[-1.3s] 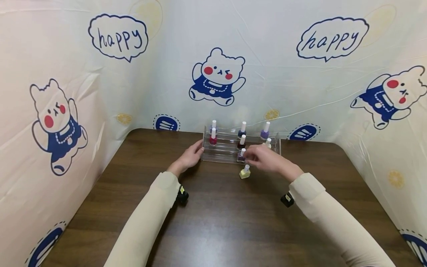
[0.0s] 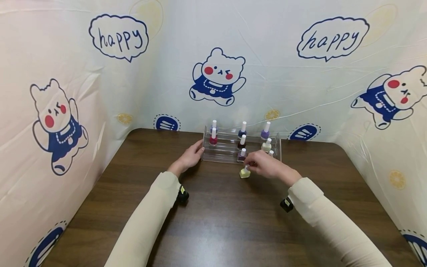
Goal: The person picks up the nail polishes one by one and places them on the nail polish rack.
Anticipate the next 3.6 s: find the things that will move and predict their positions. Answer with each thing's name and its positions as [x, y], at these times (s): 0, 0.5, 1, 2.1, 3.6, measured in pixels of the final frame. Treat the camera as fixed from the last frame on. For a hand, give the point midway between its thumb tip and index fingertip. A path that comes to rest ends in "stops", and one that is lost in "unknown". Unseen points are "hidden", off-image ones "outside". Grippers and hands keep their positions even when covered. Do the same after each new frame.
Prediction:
yellow nail polish bottle: [245, 172] [241, 169] [237, 163] [229, 154] [214, 151]
right hand: [239, 168] [236, 164] [231, 159] [222, 149] [207, 147]

